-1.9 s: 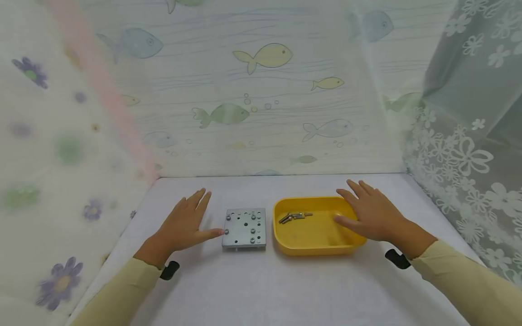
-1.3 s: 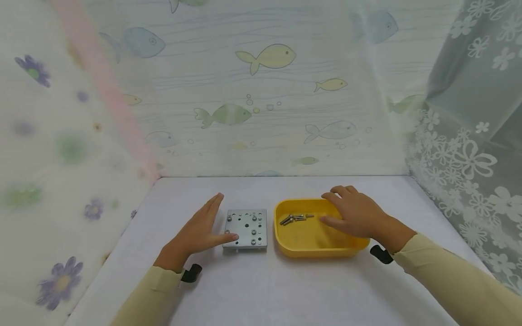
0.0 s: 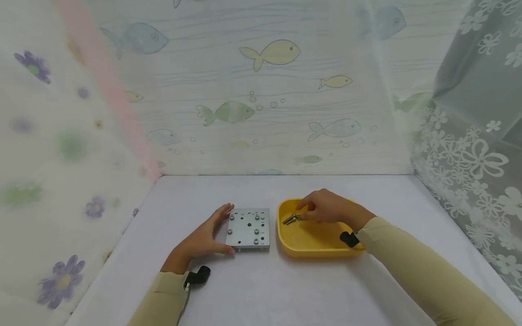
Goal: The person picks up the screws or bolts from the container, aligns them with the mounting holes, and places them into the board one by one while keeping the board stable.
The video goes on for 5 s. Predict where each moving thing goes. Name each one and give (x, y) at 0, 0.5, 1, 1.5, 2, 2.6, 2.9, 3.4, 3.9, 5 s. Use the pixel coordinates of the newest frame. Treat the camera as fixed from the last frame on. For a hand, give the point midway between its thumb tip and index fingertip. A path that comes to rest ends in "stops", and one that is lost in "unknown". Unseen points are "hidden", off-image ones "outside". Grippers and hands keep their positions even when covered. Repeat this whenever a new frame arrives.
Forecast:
long silver socket-head bolt: (289, 218) (289, 218) (289, 220) (290, 220) (291, 217) (289, 206) (286, 209) (271, 213) (258, 217) (252, 223)
right hand: (297, 215) (291, 218) (292, 220) (293, 220) (295, 216) (293, 208) (289, 209) (276, 213) (261, 216) (250, 221)

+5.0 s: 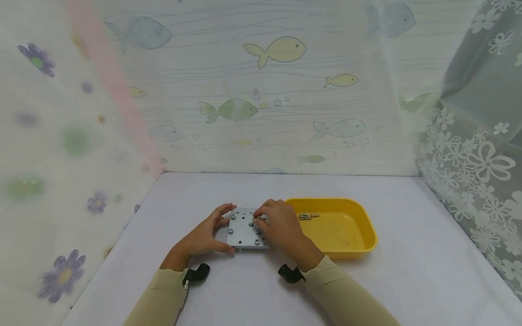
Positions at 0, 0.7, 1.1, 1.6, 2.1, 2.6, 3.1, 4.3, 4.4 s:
right hand: (251, 220) (248, 222) (247, 224) (248, 224) (248, 223) (249, 217) (263, 207) (293, 214) (292, 215)

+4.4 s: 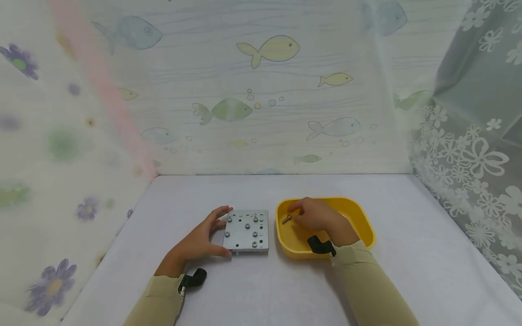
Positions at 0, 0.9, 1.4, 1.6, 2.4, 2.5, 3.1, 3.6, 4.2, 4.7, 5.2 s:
short silver bolt: (286, 219) (286, 229) (283, 231) (284, 233) (285, 229) (285, 228) (285, 224) (279, 217) (275, 222) (266, 229) (262, 237)
right hand: (289, 216) (288, 231) (283, 234) (284, 235) (283, 238) (283, 237) (284, 225) (279, 220) (272, 223) (262, 228) (257, 234)

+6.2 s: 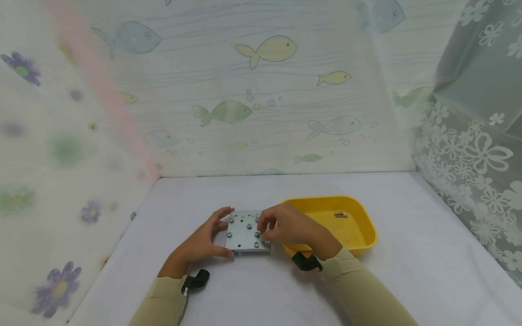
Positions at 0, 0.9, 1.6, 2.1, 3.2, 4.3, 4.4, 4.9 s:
right hand: (258, 236) (258, 241) (260, 239) (276, 217) (302, 211) (305, 220) (305, 220) (303, 214)

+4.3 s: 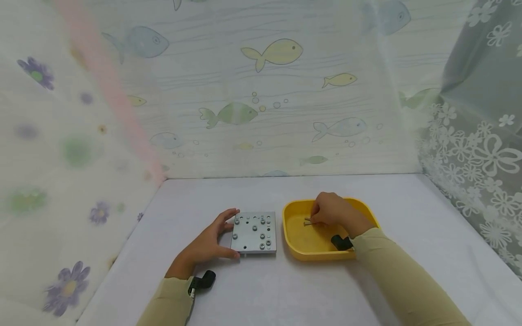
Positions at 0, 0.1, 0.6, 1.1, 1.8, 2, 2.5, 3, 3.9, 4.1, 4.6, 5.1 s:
thin silver screw: (308, 219) (309, 220) (306, 215) (296, 206) (283, 207) (282, 211) (272, 218) (260, 229) (245, 244) (245, 244) (244, 244) hidden
right hand: (310, 222) (310, 222) (308, 216) (297, 207) (285, 207) (281, 209) (269, 215) (257, 226) (241, 241) (240, 242) stops

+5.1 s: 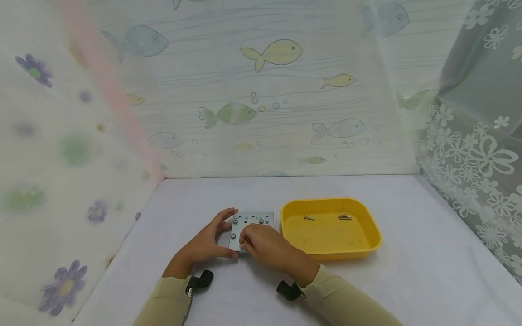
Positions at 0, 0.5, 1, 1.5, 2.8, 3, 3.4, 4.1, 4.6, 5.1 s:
right hand: (239, 245) (240, 246) (240, 246) (241, 242) (282, 211) (285, 210) (295, 210) (303, 219) stops

